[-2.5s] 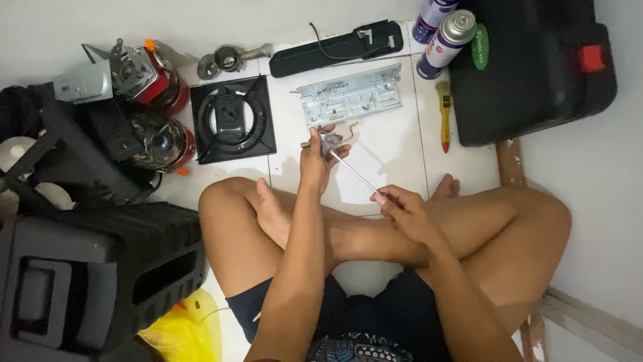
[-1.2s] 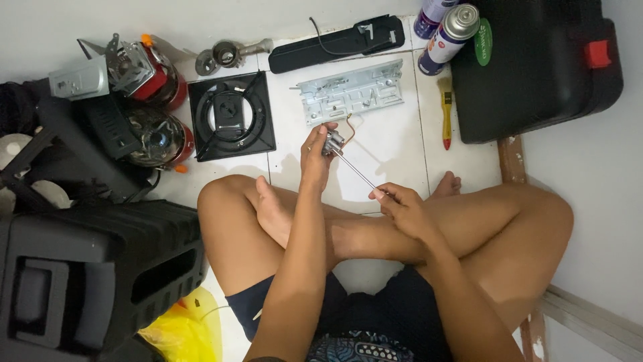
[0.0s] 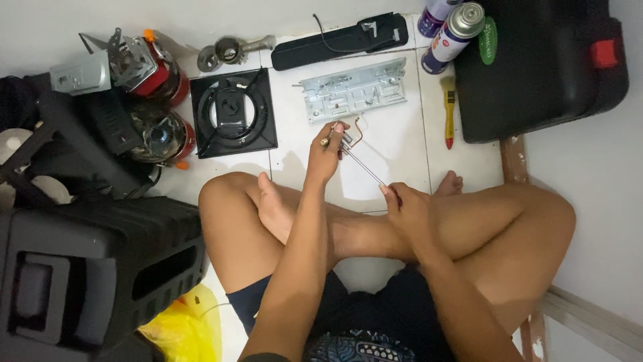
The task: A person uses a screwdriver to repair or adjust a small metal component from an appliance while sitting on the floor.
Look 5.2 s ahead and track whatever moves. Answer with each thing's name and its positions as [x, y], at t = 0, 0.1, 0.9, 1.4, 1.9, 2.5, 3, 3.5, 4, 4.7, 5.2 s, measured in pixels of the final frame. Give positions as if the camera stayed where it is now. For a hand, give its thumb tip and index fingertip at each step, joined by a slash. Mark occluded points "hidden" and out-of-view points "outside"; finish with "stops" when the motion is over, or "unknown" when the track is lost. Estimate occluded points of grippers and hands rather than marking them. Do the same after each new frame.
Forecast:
left hand: [339, 127]/[348, 130] [338, 127]/[348, 130] [343, 129]/[349, 132] [341, 128]/[343, 132] [343, 139]/[348, 133] [341, 143]/[344, 126] [339, 142]/[343, 125] [340, 141]/[342, 125] [336, 138]/[339, 126] [346, 135]/[350, 142] [321, 127]/[327, 131]
right hand: [384, 187]/[388, 192] [385, 187]/[388, 192] [385, 183]/[391, 198] [377, 186]/[392, 186] [387, 186]/[401, 183] [391, 185]/[402, 178] [391, 186]/[400, 178] [389, 187]/[398, 178] [388, 186]/[398, 178] [388, 185]/[396, 180] [378, 196]/[377, 195]

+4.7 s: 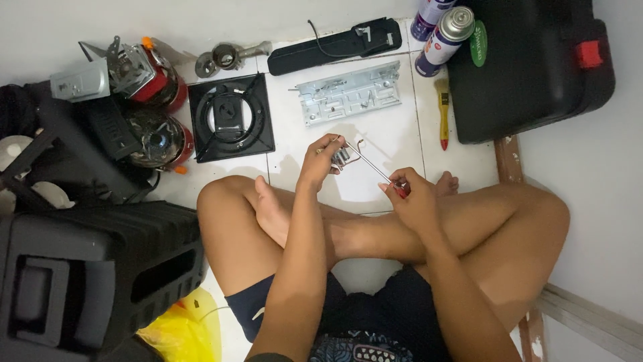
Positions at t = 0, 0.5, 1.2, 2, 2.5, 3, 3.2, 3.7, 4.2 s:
red-handled screwdriver: [376, 169] [358, 184] [360, 185] [364, 184] stops
metal gas valve with copper tube: [339, 155] [324, 149] [329, 149] stops
left hand: [340, 138]/[344, 145] [316, 131]/[322, 135] [321, 131]/[328, 137] [326, 131]/[334, 136] [328, 131]/[335, 137] [331, 135]/[337, 142] [329, 133]/[336, 140] [328, 130]/[334, 137] [322, 132]/[329, 137]
right hand: [383, 186]/[390, 181] [372, 197]/[372, 196] [373, 195]/[372, 196] [381, 186]/[376, 199] [376, 189]/[375, 210] [377, 192]/[383, 185] [382, 191]/[383, 191] [375, 194]/[384, 187] [375, 192]/[381, 184]

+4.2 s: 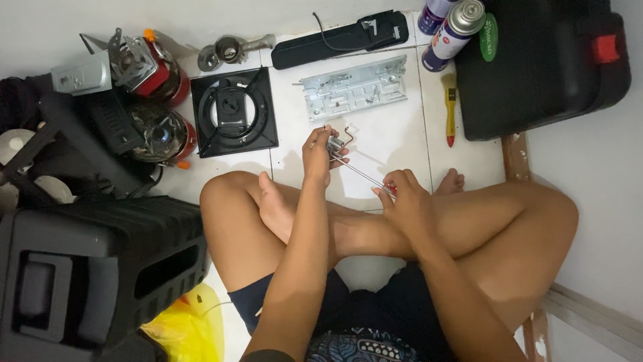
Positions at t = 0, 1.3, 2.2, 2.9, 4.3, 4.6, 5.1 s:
red-handled screwdriver: [367, 178] [349, 163] [345, 164] [348, 165] [364, 182] stops
metal gas valve with copper tube: [335, 146] [347, 162] [347, 161] [351, 160] [334, 142] stops
left hand: [326, 128]/[333, 133] [331, 149]/[337, 153] [332, 147]/[336, 149] [336, 145]/[346, 148] [324, 123]/[334, 129] stops
right hand: [379, 190]/[386, 183] [350, 182]/[351, 176] [354, 179]/[352, 177] [357, 180]/[354, 175] [381, 195]/[376, 193] stops

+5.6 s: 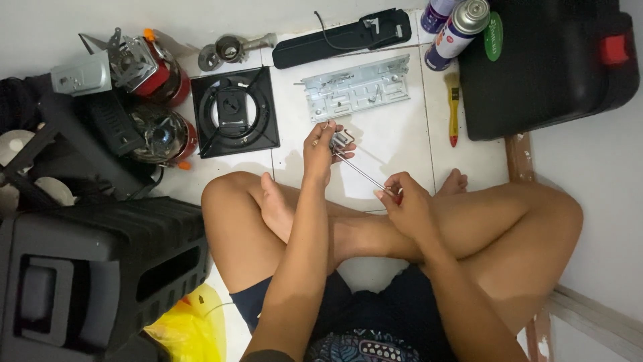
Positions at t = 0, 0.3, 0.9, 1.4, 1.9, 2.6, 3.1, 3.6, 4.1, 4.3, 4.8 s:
red-handled screwdriver: [368, 177] [368, 178] [370, 178] [371, 178] [377, 166] [382, 163] [397, 148] [380, 146] [375, 145] [389, 142] [382, 146]
metal gas valve with copper tube: [339, 140] [337, 141] [333, 140] [330, 140] [331, 142] [346, 159] [352, 165] [359, 172] [360, 172] [354, 168] [345, 158]
left hand: [330, 123]/[338, 127] [328, 122]/[336, 126] [323, 123]/[333, 127] [320, 121]/[327, 126] [321, 123]/[329, 129] [350, 140]/[354, 148] [357, 146]/[360, 155] [361, 149]/[365, 158] [361, 149]/[365, 157] [357, 148]/[360, 154] [350, 143]/[353, 144]
right hand: [380, 193]/[385, 187] [379, 195]/[385, 188] [380, 196]/[385, 188] [386, 196]/[389, 190] [389, 188]/[389, 183] [390, 182]/[391, 178] [387, 176]/[390, 172] [372, 179]/[373, 169] [369, 178]/[370, 174] [376, 173]/[378, 167] [374, 173]/[377, 168]

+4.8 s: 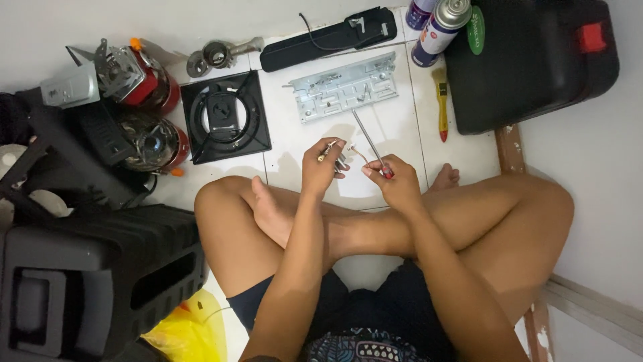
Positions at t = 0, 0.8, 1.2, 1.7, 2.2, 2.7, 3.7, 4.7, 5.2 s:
red-handled screwdriver: [372, 145] [333, 111] [328, 109] [338, 110] [347, 109] [377, 137] [381, 146] [366, 163] [363, 165]
metal gas valve with copper tube: [337, 159] [303, 121] [304, 115] [304, 116] [300, 120] [308, 124] [328, 128] [329, 134] [331, 135]
left hand: [340, 144]/[343, 144] [303, 116]/[302, 118] [302, 111]/[302, 115] [300, 115]/[304, 120] [298, 115]/[300, 124] [297, 102]/[314, 103] [345, 141]/[330, 112] [344, 144]/[339, 122] [323, 118]/[333, 122]
right hand: [366, 172]/[368, 167] [330, 140]/[332, 137] [324, 137]/[326, 135] [332, 131]/[333, 132] [342, 131]/[344, 133] [378, 162]/[381, 153] [388, 168]/[385, 165] [379, 179]/[372, 180] [380, 180]/[368, 189]

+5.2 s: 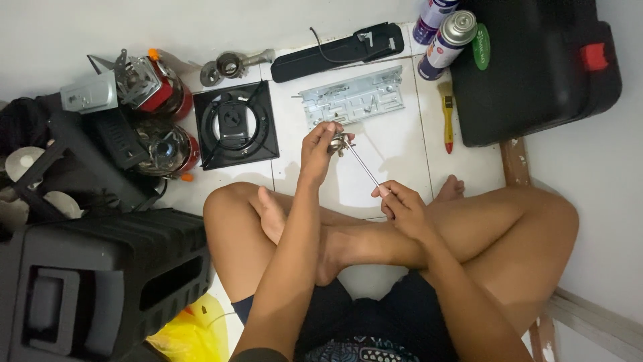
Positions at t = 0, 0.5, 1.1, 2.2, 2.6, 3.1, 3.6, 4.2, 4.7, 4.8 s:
red-handled screwdriver: [369, 173] [368, 173] [369, 172] [373, 172] [374, 171] [372, 166] [383, 164] stops
left hand: [330, 126]/[340, 130] [334, 125]/[338, 123] [337, 125]/[339, 121] [348, 131]/[348, 125] [351, 132]/[349, 126] [342, 131]/[342, 123] [351, 145]/[348, 126] stops
right hand: [385, 188]/[373, 197] [385, 187]/[373, 197] [385, 187]/[374, 196] [388, 188]/[386, 208] [383, 186]/[387, 200] [383, 181]/[390, 194] [388, 177]/[401, 181] stops

